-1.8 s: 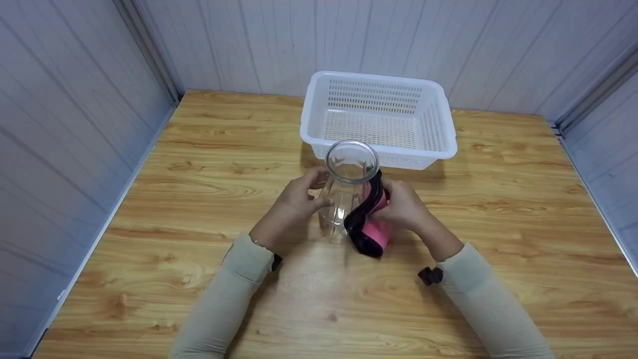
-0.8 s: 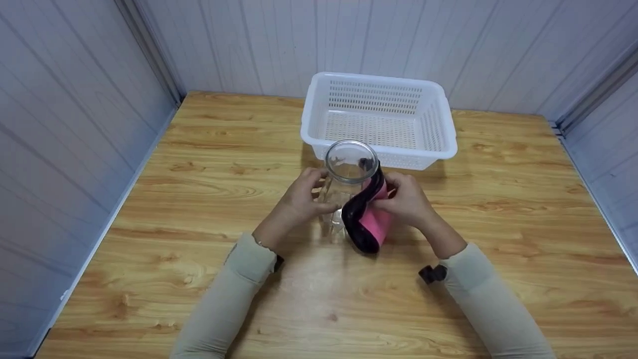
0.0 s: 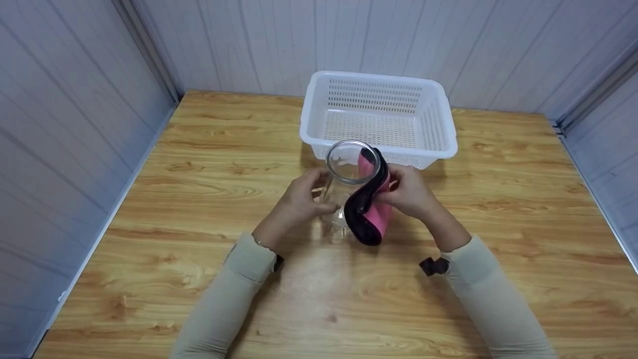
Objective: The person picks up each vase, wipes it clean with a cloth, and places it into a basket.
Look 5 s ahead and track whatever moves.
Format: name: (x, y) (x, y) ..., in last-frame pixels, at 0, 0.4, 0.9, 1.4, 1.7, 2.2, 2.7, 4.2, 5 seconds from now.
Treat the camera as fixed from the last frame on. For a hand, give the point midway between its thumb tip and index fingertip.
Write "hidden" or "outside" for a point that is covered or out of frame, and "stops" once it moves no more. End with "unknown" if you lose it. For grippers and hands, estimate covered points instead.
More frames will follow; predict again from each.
pink cloth with black edge: (371, 201) (371, 213) (371, 213) (370, 209) (369, 199) (369, 206) (371, 215) (375, 205) (375, 217)
right hand: (371, 189) (369, 202) (369, 202) (368, 194) (369, 184) (367, 195) (369, 205) (374, 192) (373, 201)

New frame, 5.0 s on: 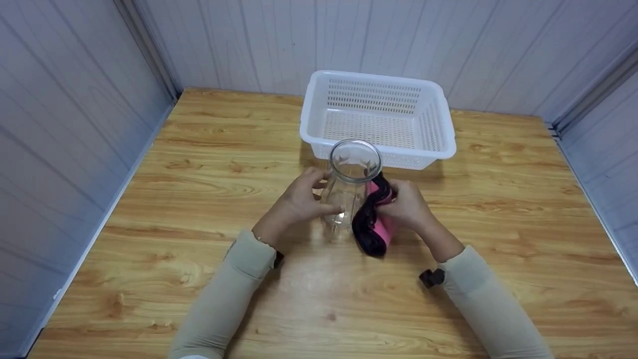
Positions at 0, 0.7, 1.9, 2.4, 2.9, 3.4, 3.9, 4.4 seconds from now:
pink cloth with black edge: (374, 216) (371, 200) (371, 215) (371, 213) (373, 201) (373, 201) (374, 217) (372, 218)
right hand: (372, 200) (374, 183) (368, 203) (369, 198) (374, 186) (374, 187) (374, 201) (373, 201)

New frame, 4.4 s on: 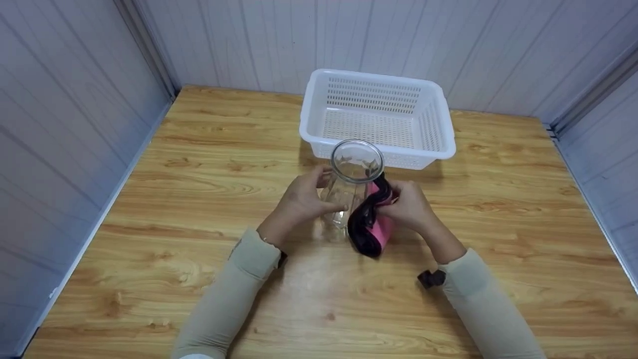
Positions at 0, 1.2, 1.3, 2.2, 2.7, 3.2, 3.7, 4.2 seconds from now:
pink cloth with black edge: (372, 217) (369, 214) (370, 217) (370, 203) (370, 202) (371, 218) (371, 217) (372, 201)
right hand: (373, 201) (370, 201) (369, 205) (373, 189) (374, 188) (371, 203) (372, 202) (375, 184)

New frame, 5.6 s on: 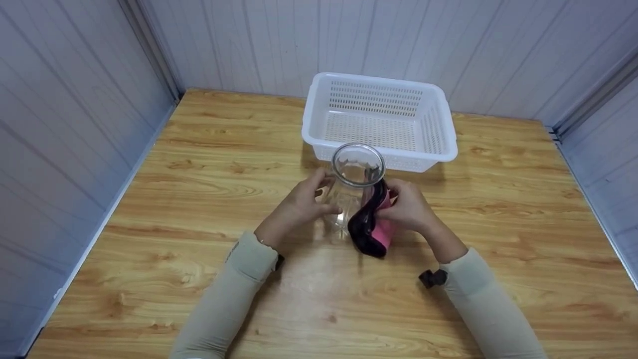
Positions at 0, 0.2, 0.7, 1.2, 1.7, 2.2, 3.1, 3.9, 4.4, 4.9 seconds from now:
pink cloth with black edge: (373, 218) (372, 216) (373, 206) (371, 217) (371, 221) (372, 205) (374, 221) (371, 205) (370, 213) (371, 224)
right hand: (372, 204) (373, 199) (376, 192) (372, 202) (371, 205) (376, 189) (373, 210) (375, 190) (371, 201) (372, 212)

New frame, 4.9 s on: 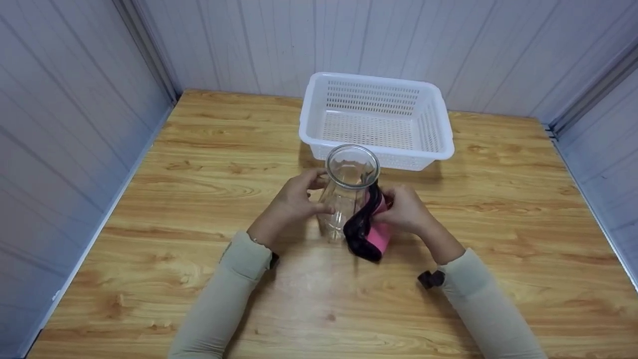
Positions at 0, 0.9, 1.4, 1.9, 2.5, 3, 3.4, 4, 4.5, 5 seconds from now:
pink cloth with black edge: (369, 222) (364, 208) (368, 222) (366, 220) (367, 203) (365, 214) (366, 221) (399, 215) (404, 226) (405, 225)
right hand: (370, 211) (363, 195) (367, 213) (366, 208) (371, 188) (367, 201) (368, 206) (399, 200) (388, 212) (399, 169)

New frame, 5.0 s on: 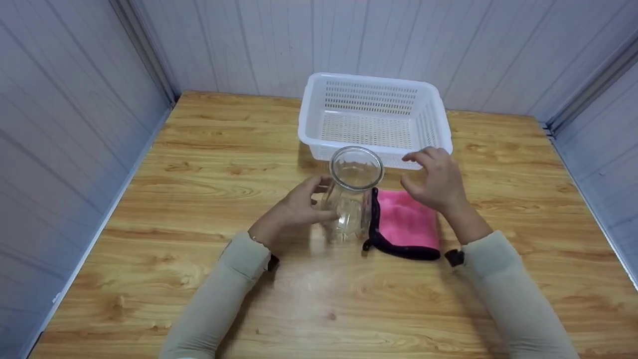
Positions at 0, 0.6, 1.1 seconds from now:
right hand: (398, 168) (391, 150) (392, 151)

